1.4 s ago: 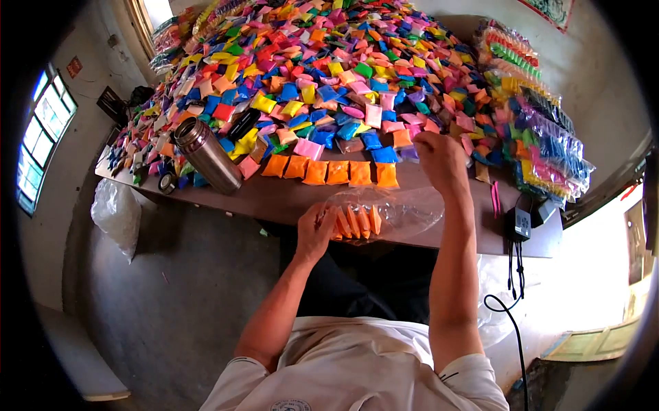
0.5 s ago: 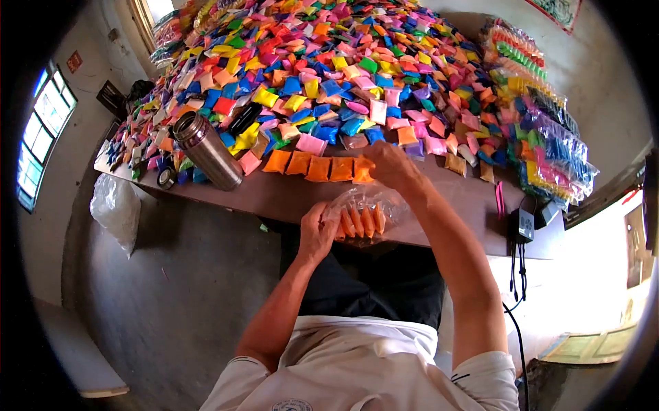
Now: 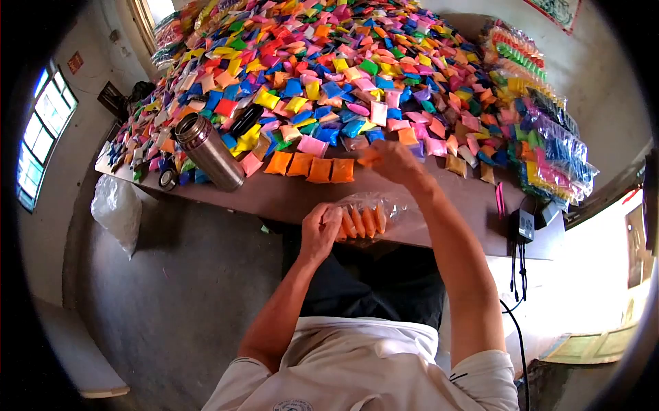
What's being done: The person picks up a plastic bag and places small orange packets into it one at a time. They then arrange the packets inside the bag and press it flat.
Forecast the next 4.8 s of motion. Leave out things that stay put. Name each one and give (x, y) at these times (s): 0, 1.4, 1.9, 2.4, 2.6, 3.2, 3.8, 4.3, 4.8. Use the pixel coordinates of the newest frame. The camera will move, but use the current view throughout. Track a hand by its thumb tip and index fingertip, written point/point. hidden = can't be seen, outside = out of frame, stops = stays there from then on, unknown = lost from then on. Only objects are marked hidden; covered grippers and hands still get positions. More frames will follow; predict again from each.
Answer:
small orange packet: (373, 154) (399, 208) (403, 215) (403, 213) (401, 213) hidden hidden hidden hidden
small orange packet: (367, 159) (391, 213) (393, 217) (392, 220) (391, 220) hidden hidden hidden hidden
small orange packet: (343, 171) (343, 171) (343, 171) (343, 171) (343, 171) (337, 173) (320, 164) (321, 161) (424, 159)
small orange packet: (320, 171) (320, 171) (320, 171) (320, 171) (320, 171) (320, 171) (320, 171) (320, 165) (419, 166)
right hand: (371, 160)/(368, 143) (395, 214)/(406, 210) (395, 227)/(405, 216) (419, 216)/(421, 208) (435, 178)/(433, 170) (345, 178)/(339, 161) (323, 156)/(322, 154) (330, 161)/(326, 157) (439, 160)/(424, 147)

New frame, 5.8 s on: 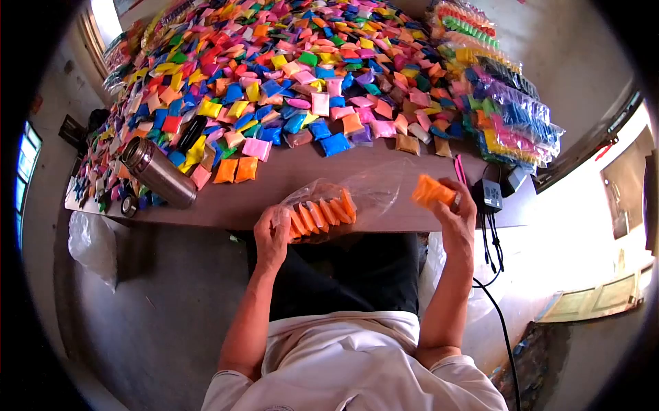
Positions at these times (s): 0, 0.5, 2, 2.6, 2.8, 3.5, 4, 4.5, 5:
clear plastic bag of orange packets: (329, 211) (328, 210) (329, 212) (334, 210) (329, 211) (352, 201) (349, 200) (305, 221) (310, 225)
small orange packet: (437, 191) (378, 184) (364, 196) (364, 199) (363, 200) hidden hidden hidden hidden
small orange packet: (428, 194) (370, 188) (354, 200) (355, 203) (355, 203) hidden hidden hidden hidden
small orange packet: (246, 170) (246, 170) (246, 170) (246, 170) (246, 170) (241, 173) (252, 174) (229, 171) (222, 176)
small orange packet: (226, 171) (226, 171) (226, 171) (226, 171) (226, 171) (226, 171) (226, 171) (226, 171) (223, 184)
right hand: (434, 200)/(441, 178) (376, 192)/(377, 166) (361, 201)/(370, 187) (414, 147)/(402, 150) (316, 135)/(316, 137) (238, 162)/(245, 157) (253, 171)/(253, 152) (221, 168)/(230, 164) (212, 175)/(227, 166)

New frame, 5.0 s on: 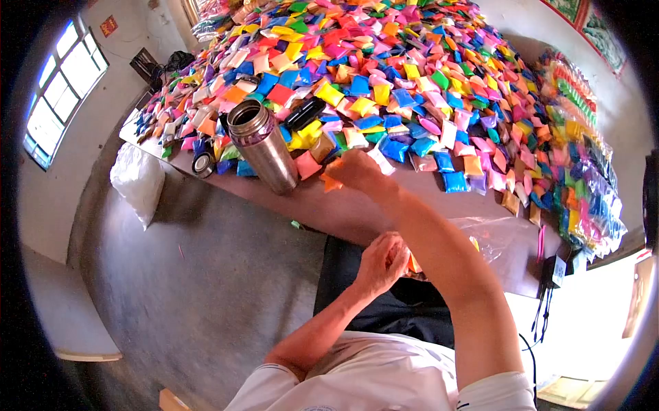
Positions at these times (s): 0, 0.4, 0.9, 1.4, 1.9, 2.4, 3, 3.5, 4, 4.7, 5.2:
clear plastic bag of orange packets: (422, 261) (421, 258) (445, 253) (448, 251) (445, 253) (445, 253) (446, 253) (447, 253) stops
small orange packet: (334, 175) (348, 162) (547, 197) (519, 250) (519, 255) (525, 262) (510, 258) (509, 266) (505, 261) (492, 245) (486, 244)
small orange packet: (331, 182) (349, 185) (536, 214) (510, 256) (505, 258) (506, 259) (504, 262) (501, 264) (498, 258) (487, 244) (481, 244)
right hand: (326, 170)/(341, 165) (339, 170)/(352, 159) (540, 205)/(546, 203) (514, 249)/(524, 243) (504, 262)/(526, 248) (532, 259)/(528, 259) (511, 259)/(514, 261) (503, 264)/(515, 260) (501, 262)/(508, 250) (490, 248)/(499, 231) (486, 252)/(494, 238)

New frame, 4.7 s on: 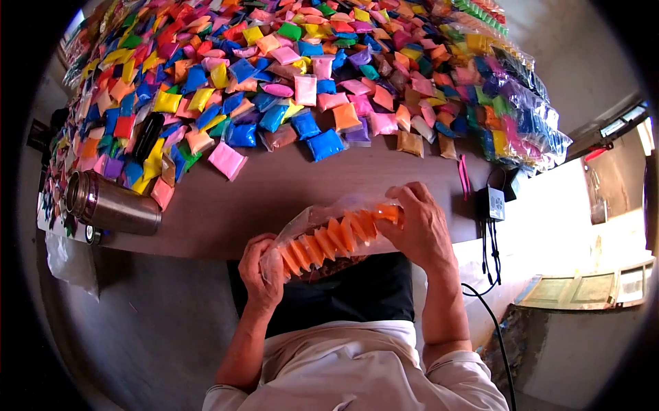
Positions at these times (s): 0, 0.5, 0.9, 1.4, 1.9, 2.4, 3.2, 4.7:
clear plastic bag of orange packets: (334, 235) (333, 235) (333, 235) (333, 233) (317, 231) (308, 235) (309, 235) (323, 235)
left hand: (279, 251)/(274, 240) (277, 248)/(275, 240) (277, 248)/(275, 240) (267, 237)/(273, 236) (259, 217)/(266, 222) stops
right hand: (387, 219)/(393, 194) (385, 221)/(391, 202) (386, 221)/(393, 208) (400, 206)/(407, 201) (364, 234)/(365, 220) (349, 255)/(345, 215) (337, 244)/(334, 204) (390, 211)/(374, 198)

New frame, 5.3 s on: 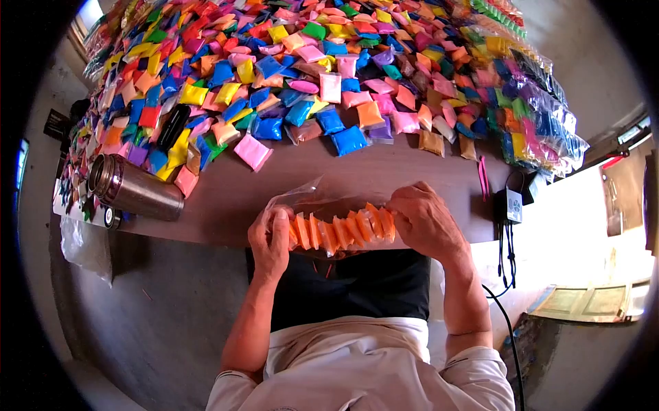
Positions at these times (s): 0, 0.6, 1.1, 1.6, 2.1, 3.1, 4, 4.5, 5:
clear plastic bag of orange packets: (338, 226) (334, 227) (331, 231) (364, 216) (347, 225) (342, 225) (333, 216) (328, 202) (350, 205)
left hand: (282, 210)/(290, 212) (282, 210)/(289, 216) (281, 210)/(288, 213) (281, 210)/(288, 210) (281, 209)/(290, 212) (279, 208)/(289, 212) (273, 189)/(282, 201) (233, 172)/(237, 170) (337, 196)/(330, 182)
right hand: (403, 210)/(391, 202) (388, 205)/(378, 192) (338, 258)/(329, 210) (317, 255)/(306, 214) (397, 256)/(404, 212) (368, 254)/(363, 238) (376, 230)/(368, 216) (360, 198)/(365, 193) (369, 192)/(371, 184)

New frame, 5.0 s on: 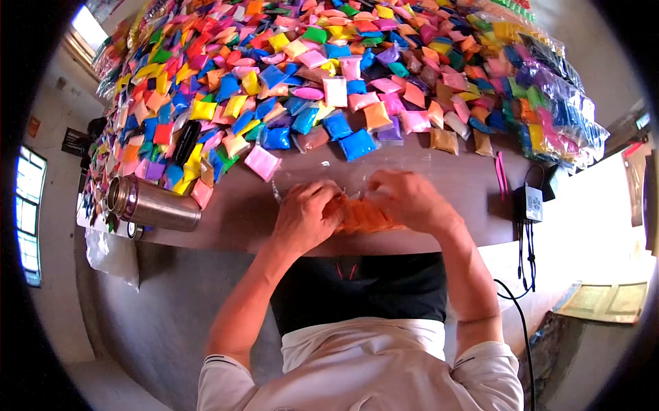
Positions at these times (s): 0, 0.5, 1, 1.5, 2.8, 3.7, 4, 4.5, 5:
clear plastic bag of orange packets: (357, 212) (367, 210) (362, 212) (358, 217) (371, 219) (364, 223) (360, 227) (356, 229) (349, 227)
left hand: (343, 203)/(336, 190) (345, 201)/(338, 197) (341, 201)/(335, 197) (341, 200)/(333, 203) (349, 207)/(338, 208) (350, 210)/(342, 207) (350, 212)/(345, 207) (346, 217)/(347, 210) (326, 218)/(323, 214)
right hand: (375, 198)/(378, 190) (400, 206)/(401, 182) (376, 208)/(374, 177) (364, 201)/(364, 192) (394, 204)/(394, 201) (353, 197)/(356, 190) (364, 208)/(358, 200) (363, 203)/(361, 199) (364, 206)/(363, 203)

